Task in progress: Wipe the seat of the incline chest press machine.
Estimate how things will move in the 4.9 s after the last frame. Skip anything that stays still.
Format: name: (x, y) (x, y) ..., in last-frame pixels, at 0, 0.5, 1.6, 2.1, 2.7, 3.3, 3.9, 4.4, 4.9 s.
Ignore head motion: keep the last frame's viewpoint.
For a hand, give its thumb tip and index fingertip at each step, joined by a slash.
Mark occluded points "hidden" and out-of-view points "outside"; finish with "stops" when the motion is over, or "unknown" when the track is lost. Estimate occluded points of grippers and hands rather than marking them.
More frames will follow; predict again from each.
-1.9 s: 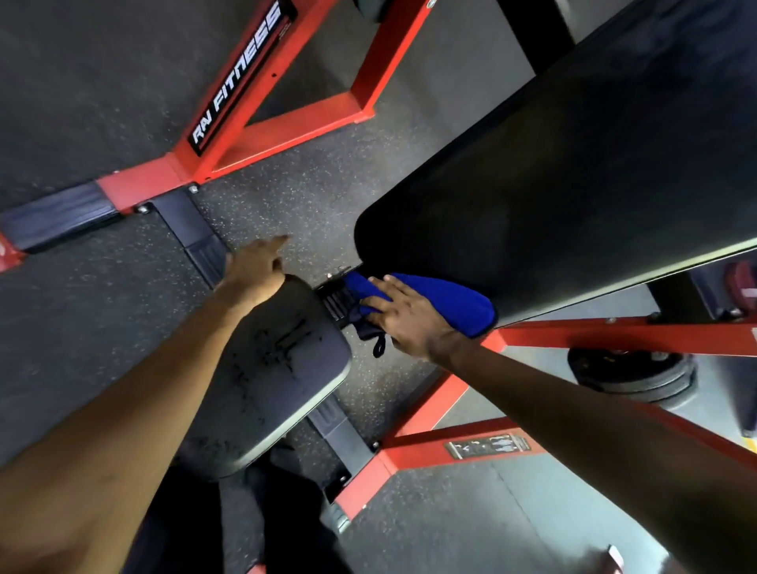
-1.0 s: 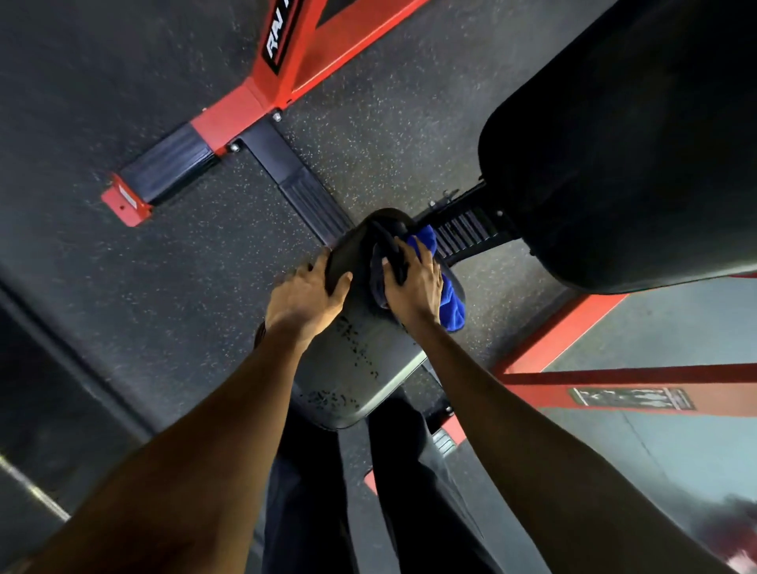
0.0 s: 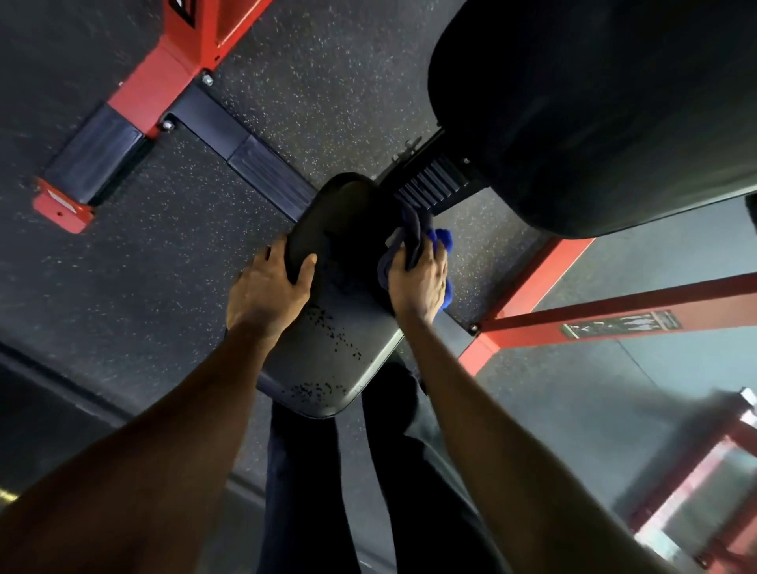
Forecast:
blue and dark grey cleaning cloth: (413, 251) (426, 264) (412, 280) (376, 271) (359, 242) (352, 229) (392, 305) (394, 308) (359, 292)
left hand: (310, 259)/(281, 239) (312, 258)/(284, 241) (294, 282)/(267, 260) (269, 293)/(252, 274) (265, 296)/(255, 281) (262, 299)/(253, 279) (274, 296)/(259, 278) (276, 297)/(260, 277) (268, 299)/(256, 285)
right hand: (402, 253)/(425, 239) (419, 267)/(439, 263) (380, 274)/(408, 257) (341, 272)/(366, 234) (313, 240)/(319, 206) (304, 239)/(311, 210) (379, 314)/(404, 292) (374, 320)/(400, 295) (331, 304)/(340, 262)

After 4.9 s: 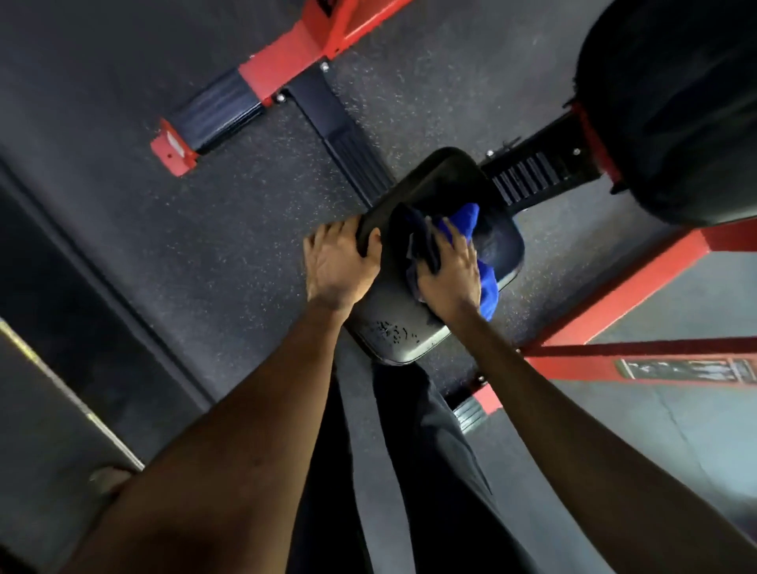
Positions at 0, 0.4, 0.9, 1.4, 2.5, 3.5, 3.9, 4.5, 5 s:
blue and dark grey cleaning cloth: (450, 251) (439, 226) (406, 236) (427, 266) (440, 273) (378, 306) (376, 304) (420, 307) (448, 329)
left hand: (370, 233)/(357, 223) (359, 273)/(329, 239) (347, 276)/(325, 248) (342, 276)/(323, 244) (341, 289)/(318, 257) (290, 277)/(301, 268) (296, 261)/(305, 249) (340, 256)/(342, 256) (367, 260)/(347, 246)
right hand: (423, 255)/(436, 222) (405, 227)/(414, 194) (374, 250)/(366, 213) (389, 283)/(399, 246) (413, 277)/(429, 248) (359, 354)/(334, 315) (345, 345)/(327, 303) (396, 316)/(418, 287) (420, 335)/(452, 314)

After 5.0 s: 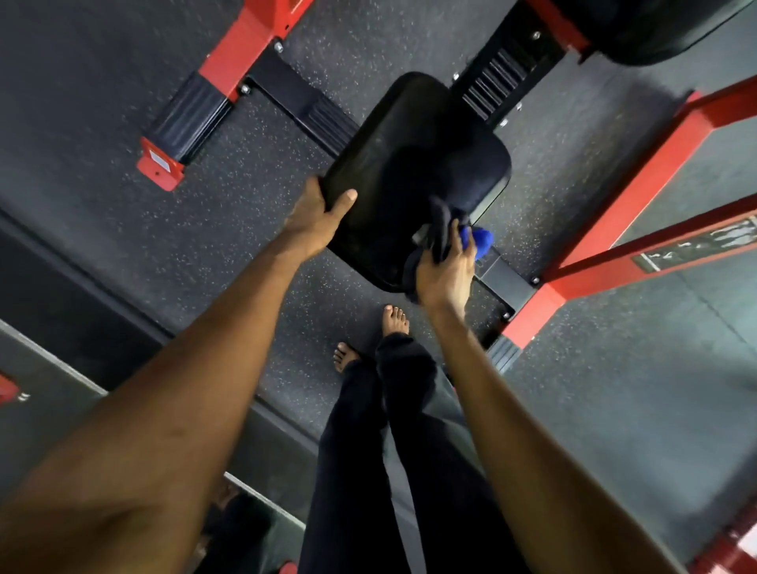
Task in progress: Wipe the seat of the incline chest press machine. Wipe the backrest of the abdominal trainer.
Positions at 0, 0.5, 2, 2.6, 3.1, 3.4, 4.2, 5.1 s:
blue and dark grey cleaning cloth: (448, 243) (466, 217) (404, 223) (457, 194) (459, 210) (455, 224) (605, 448) outside
left hand: (352, 192)/(332, 189) (351, 192)/(333, 190) (342, 183)/(334, 158) (368, 188)/(346, 145) (363, 187)/(342, 144) (363, 184)/(342, 144) (454, 206)/(464, 173) outside
right hand: (423, 255)/(449, 229) (448, 223)/(473, 200) (377, 246)/(414, 206) (432, 213)/(462, 201) (439, 215)/(471, 209) (435, 238)/(462, 221) (611, 432)/(619, 430) unknown

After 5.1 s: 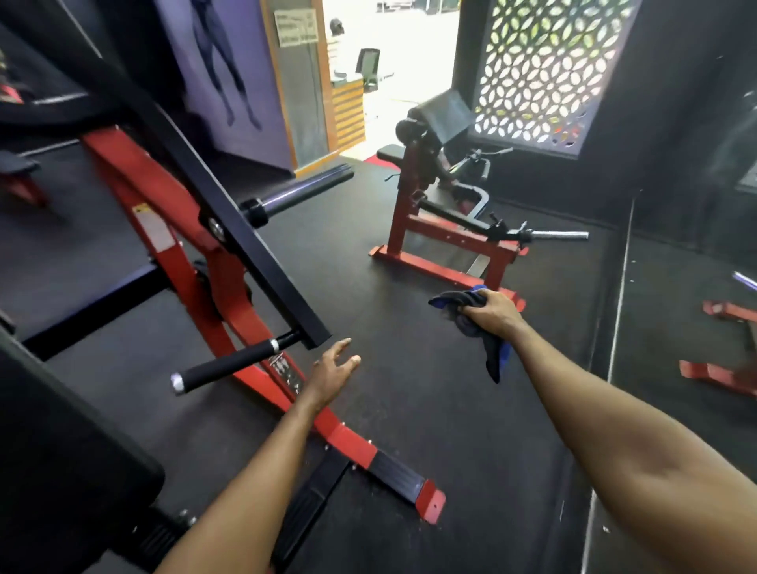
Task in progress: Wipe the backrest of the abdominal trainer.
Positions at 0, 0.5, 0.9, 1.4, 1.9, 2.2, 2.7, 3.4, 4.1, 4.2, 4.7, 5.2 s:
blue and dark grey cleaning cloth: (478, 320) (527, 222) (522, 149) (512, 103) (492, 90) (465, 70) (447, 64) (418, 65) (426, 75) (425, 78) (429, 84) (428, 99)
left hand: (358, 365)/(351, 348) (380, 216)/(374, 203) (385, 138)/(379, 129) (405, 101)/(399, 92) (403, 81)/(401, 73) (396, 77)/(393, 71) (381, 63)/(380, 58) (370, 60)/(372, 55) (389, 64)/(394, 60) (392, 65)/(397, 62) (409, 69)/(417, 69) (433, 84)/(441, 83)
right hand: (464, 311)/(466, 307) (515, 206)/(516, 203) (514, 131)/(517, 130) (506, 94)/(508, 97) (485, 80)/(486, 80) (458, 61)/(461, 64) (439, 54)/(446, 59) (416, 61)/(421, 64) (424, 71)/(429, 73) (424, 73)/(430, 75) (428, 81)/(434, 82) (429, 97)/(432, 98)

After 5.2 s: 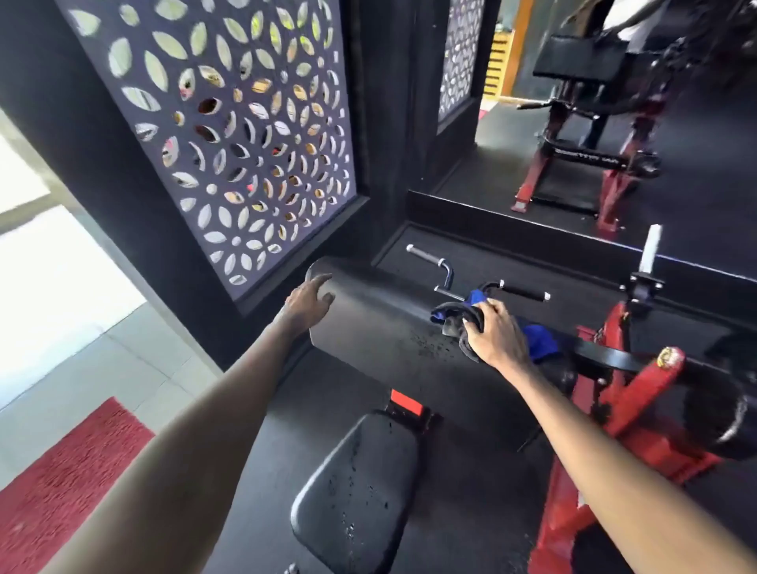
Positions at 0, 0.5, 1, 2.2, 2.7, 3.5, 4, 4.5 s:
blue and dark grey cleaning cloth: (485, 325) (441, 318) (429, 308) (360, 265) (351, 257) (354, 267) (363, 259) (393, 273)
left hand: (329, 298)/(330, 278) (328, 278)/(331, 261) (319, 269)/(325, 254) (341, 264)/(352, 264) (357, 264)/(366, 266) (359, 255)/(361, 265) (362, 264)/(365, 282) (364, 264)/(369, 274)
right hand: (466, 323)/(476, 314) (403, 308)/(422, 303) (394, 292)/(415, 285) (342, 250)/(351, 258) (332, 252)/(345, 252) (335, 270)/(346, 267) (348, 258)/(364, 257) (373, 263)/(391, 272)

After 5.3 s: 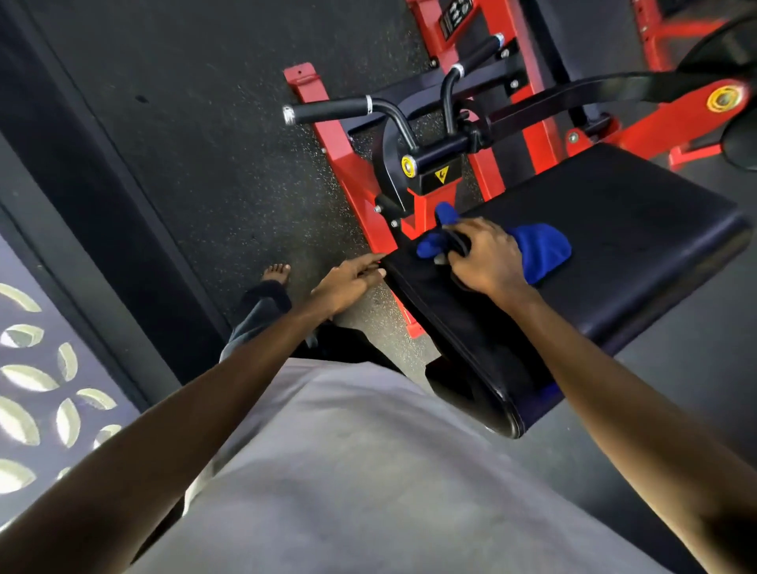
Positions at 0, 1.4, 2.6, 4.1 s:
blue and dark grey cleaning cloth: (494, 246) (559, 241) (484, 228) (558, 239)
left hand: (380, 277)/(386, 262) (429, 264)/(408, 239) (389, 242)/(391, 251) (448, 255)/(435, 221)
right hand: (447, 252)/(446, 229) (531, 282)/(558, 232) (447, 254)/(457, 222) (525, 262)/(547, 223)

